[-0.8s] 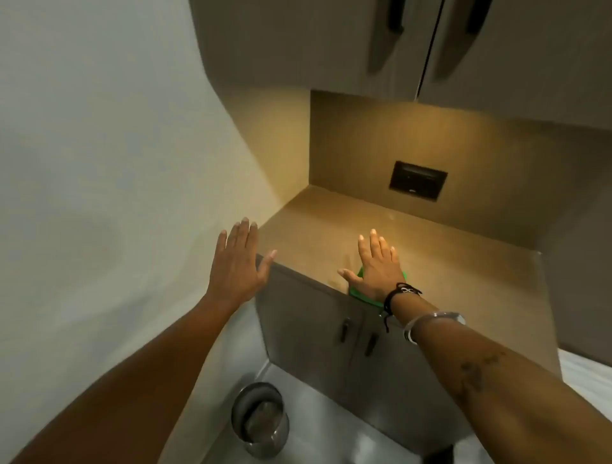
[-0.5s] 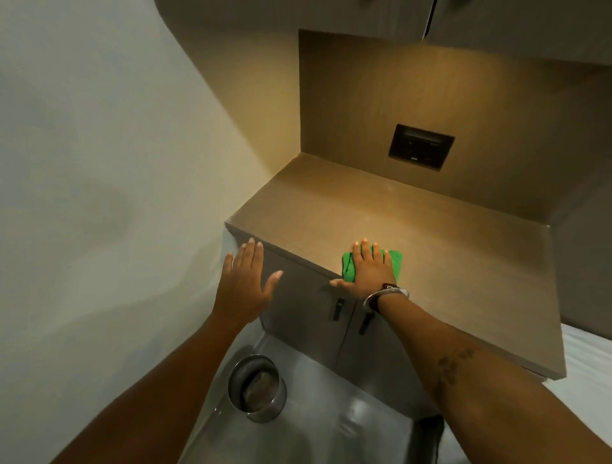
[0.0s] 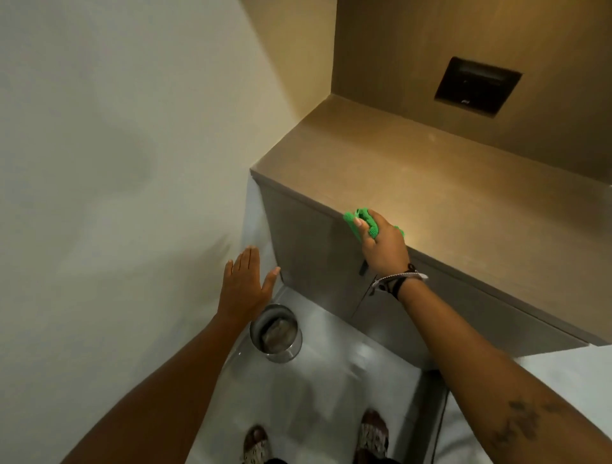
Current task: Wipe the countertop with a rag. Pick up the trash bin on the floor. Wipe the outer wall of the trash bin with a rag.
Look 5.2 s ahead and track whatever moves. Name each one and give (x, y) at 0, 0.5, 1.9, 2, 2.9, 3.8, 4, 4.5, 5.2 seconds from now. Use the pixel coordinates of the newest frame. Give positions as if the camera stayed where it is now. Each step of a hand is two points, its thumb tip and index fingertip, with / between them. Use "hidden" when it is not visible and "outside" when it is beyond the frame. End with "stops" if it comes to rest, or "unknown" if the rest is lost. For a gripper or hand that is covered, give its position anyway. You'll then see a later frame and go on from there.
green rag: (369, 226) (327, 357) (277, 341) (291, 347) (323, 370) (320, 366) (284, 348) (324, 371) (314, 354)
perforated metal trash bin: (276, 333) (276, 333) (287, 359) (285, 361) (286, 372) (287, 372) (291, 370) (287, 378) (284, 366)
left hand: (275, 268)/(253, 249) (278, 359)/(273, 342) (264, 374)/(272, 364) (264, 378)/(273, 365) (271, 379)/(276, 370) (274, 379)/(280, 374) (277, 385)/(285, 376) (277, 384)/(279, 377) (270, 372)/(273, 365)
right hand: (356, 218)/(365, 212) (335, 333)/(337, 348) (262, 347)/(268, 332) (276, 351)/(281, 337) (308, 368)/(311, 363) (308, 357)/(312, 363) (274, 349)/(276, 342) (312, 361)/(314, 369) (301, 357)/(306, 347)

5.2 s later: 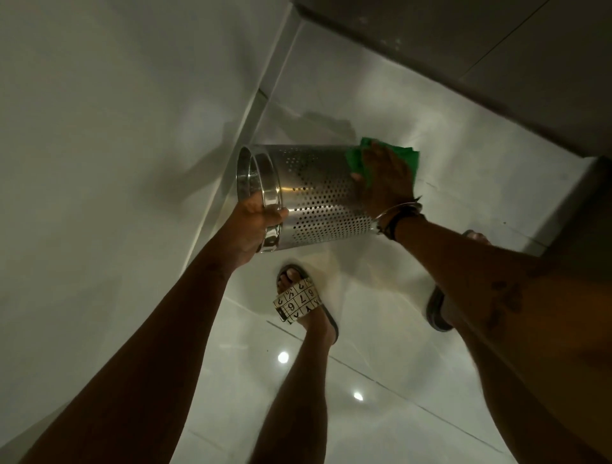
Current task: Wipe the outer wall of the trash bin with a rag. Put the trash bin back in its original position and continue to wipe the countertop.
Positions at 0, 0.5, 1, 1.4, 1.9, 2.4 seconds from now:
green rag: (383, 161) (299, 140) (402, 184) (380, 134) (424, 97) hidden
perforated metal trash bin: (318, 196) (332, 193) (318, 199) (279, 128) (256, 135) hidden
left hand: (288, 213)/(294, 196) (316, 210)/(325, 189) (300, 203)/(300, 202) (318, 174)/(322, 171) (299, 163)/(307, 143) unknown
right hand: (355, 171)/(363, 147) (277, 168)/(275, 126) (382, 178)/(386, 170) (378, 115)/(384, 108) outside/(427, 28) unknown

